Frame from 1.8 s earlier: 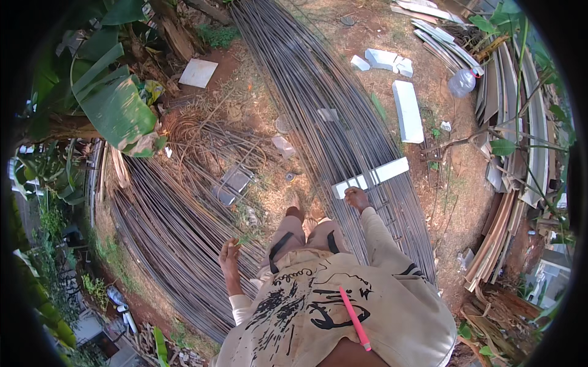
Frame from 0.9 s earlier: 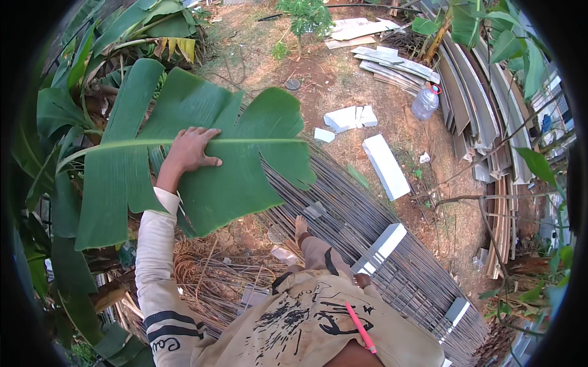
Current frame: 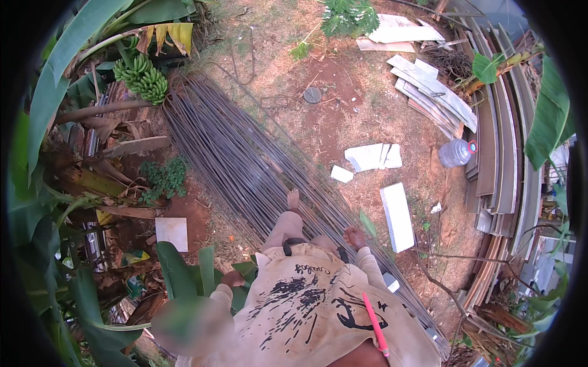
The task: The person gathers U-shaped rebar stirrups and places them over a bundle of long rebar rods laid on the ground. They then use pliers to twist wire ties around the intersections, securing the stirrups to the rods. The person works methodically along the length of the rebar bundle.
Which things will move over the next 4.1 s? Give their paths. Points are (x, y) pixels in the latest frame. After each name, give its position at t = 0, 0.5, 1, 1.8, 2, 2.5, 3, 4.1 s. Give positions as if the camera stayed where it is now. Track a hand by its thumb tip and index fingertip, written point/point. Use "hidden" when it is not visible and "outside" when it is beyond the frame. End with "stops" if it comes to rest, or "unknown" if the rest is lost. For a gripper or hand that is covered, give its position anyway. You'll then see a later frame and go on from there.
bunch of rusty rebar stirrups: hidden hidden hidden (302, 102) (297, 95) (290, 96) (283, 101) (274, 85)
rectangular rebar stirrup: hidden (277, 103) (277, 103) (277, 103) (277, 103) (277, 103) (277, 103) (296, 75)
left hand: (243, 285)/(240, 280) (236, 186)/(234, 189) (297, 110)/(296, 115) (303, 107)/(302, 106) (296, 96)/(296, 99) (278, 97)/(283, 99) (272, 102)/(279, 104) (278, 84)/(277, 87)
right hand: (345, 231)/(344, 231) (361, 172)/(359, 174) (348, 108)/(348, 110) (313, 101)/(314, 102) (310, 96)/(311, 97) (308, 94)/(305, 98) (295, 107)/(295, 109) (302, 80)/(303, 80)

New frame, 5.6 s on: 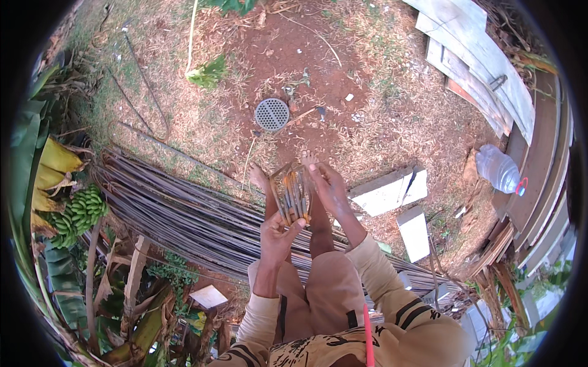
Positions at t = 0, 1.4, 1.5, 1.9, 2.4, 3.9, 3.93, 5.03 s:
bunch of rusty rebar stirrups: (289, 193) (424, 49) (438, 29) hidden hidden hidden hidden hidden
left hand: (302, 221)/(299, 211) (418, 89)/(420, 95) (435, 68)/(436, 73) unknown
right hand: (308, 169)/(305, 175) (430, 98)/(423, 86) (458, 61)/(447, 61) (488, 26)/(480, 30) (506, 13)/(501, 14) unknown

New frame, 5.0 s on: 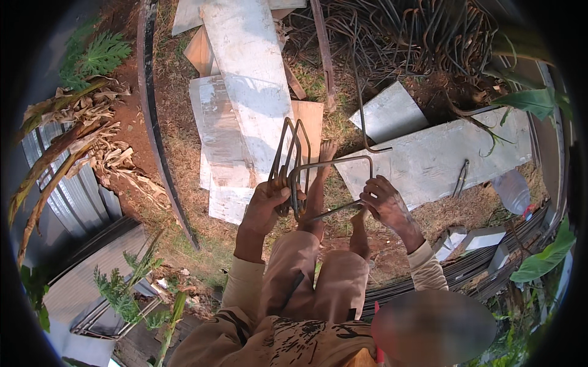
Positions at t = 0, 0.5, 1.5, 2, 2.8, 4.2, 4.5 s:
bunch of rusty rebar stirrups: (289, 165) (304, 168) (300, 174) (290, 165) (294, 158) (297, 150) (302, 153)
rectangular rebar stirrup: hidden hidden hidden (469, 72) (465, 71) (467, 101) (467, 107)
left hand: (285, 190)/(293, 185) (302, 202)/(302, 195) (300, 207)/(301, 189) (290, 192)/(291, 173) (286, 188)/(285, 170) (300, 181)/(291, 151) (303, 183)/(294, 152)
right hand: (367, 207)/(363, 196) (467, 112)/(461, 107) (482, 96)/(482, 89) (487, 114)/(485, 102) (483, 124)/(479, 110) (509, 158)/(504, 141) (497, 166)/(494, 152)

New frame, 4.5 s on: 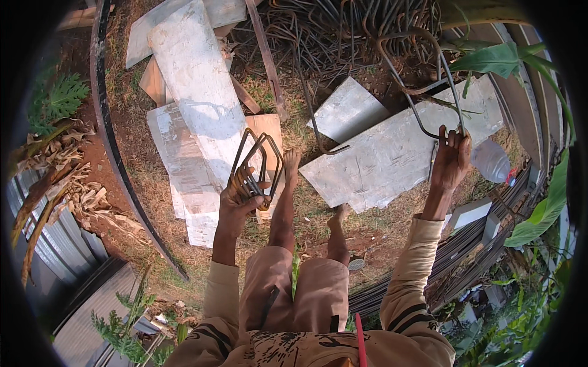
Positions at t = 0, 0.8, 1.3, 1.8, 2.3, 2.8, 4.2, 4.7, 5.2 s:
bunch of rusty rebar stirrups: (256, 167) (250, 169) (251, 174) (260, 193) (258, 200) (263, 200) (261, 195) (268, 189) (260, 200)
rectangular rebar stirrup: (424, 87) (351, 148) (330, 187) (304, 184) (292, 182) (278, 180) hidden hidden hidden
left hand: (262, 198)/(249, 168) (255, 197)/(244, 168) (263, 207)/(256, 178) (267, 223)/(265, 194) (267, 238)/(266, 204) (271, 237)/(267, 202) (264, 227)/(254, 200) (269, 230)/(262, 210) (262, 228)/(246, 203)
right hand: (468, 142)/(462, 129) (417, 135)/(407, 131) (343, 134)/(343, 146) (318, 131)/(314, 139) (288, 123)/(295, 129) (265, 127)/(267, 125) (291, 221)/(284, 222) (286, 221)/(280, 216) (384, 137)/(377, 131)

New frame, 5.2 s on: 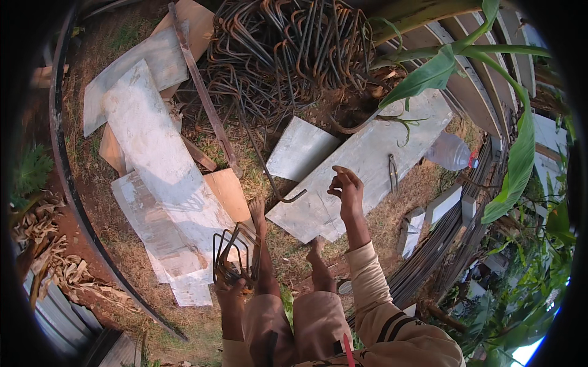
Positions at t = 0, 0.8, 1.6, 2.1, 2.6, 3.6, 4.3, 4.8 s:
bunch of rusty rebar stirrups: (236, 257) (229, 255) (244, 256) (249, 252) (254, 252) (290, 271) (332, 284) (320, 277)
tangled pair of rebar stirrups: hidden (371, 63) (374, 102) (303, 138) (309, 142) (306, 261) hidden hidden
left hand: (244, 283)/(223, 262) (237, 277)/(225, 266) (248, 278)/(233, 258) (252, 278)/(232, 253) (255, 285)/(234, 261) (299, 303)/(290, 285) (330, 314)/(328, 295) (320, 300)/(316, 285)
right hand: (339, 172)/(332, 168) (383, 89)/(382, 82) (391, 146)/(393, 119) (366, 175)/(353, 154) (357, 186)/(352, 167) (305, 299)/(308, 278) (342, 282)/(334, 281) (333, 221)/(334, 218)

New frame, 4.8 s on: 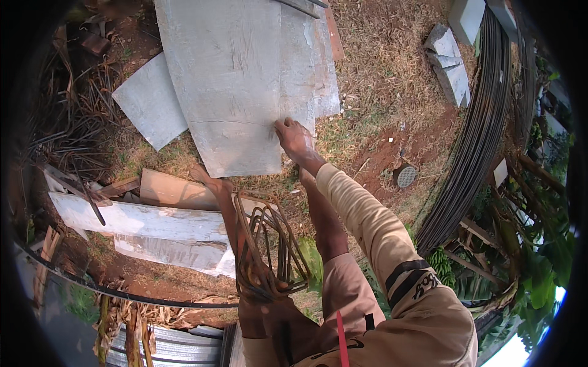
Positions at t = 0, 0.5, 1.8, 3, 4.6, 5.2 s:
metal pliers: (301, 6) (267, 0) (449, 232) (483, 196) hidden (542, 110)
right hand: (278, 130)/(278, 123) (294, 19)/outside (444, 251)/(436, 249) (485, 203)/(480, 204) (541, 145)/(540, 146) (544, 116)/(544, 116)

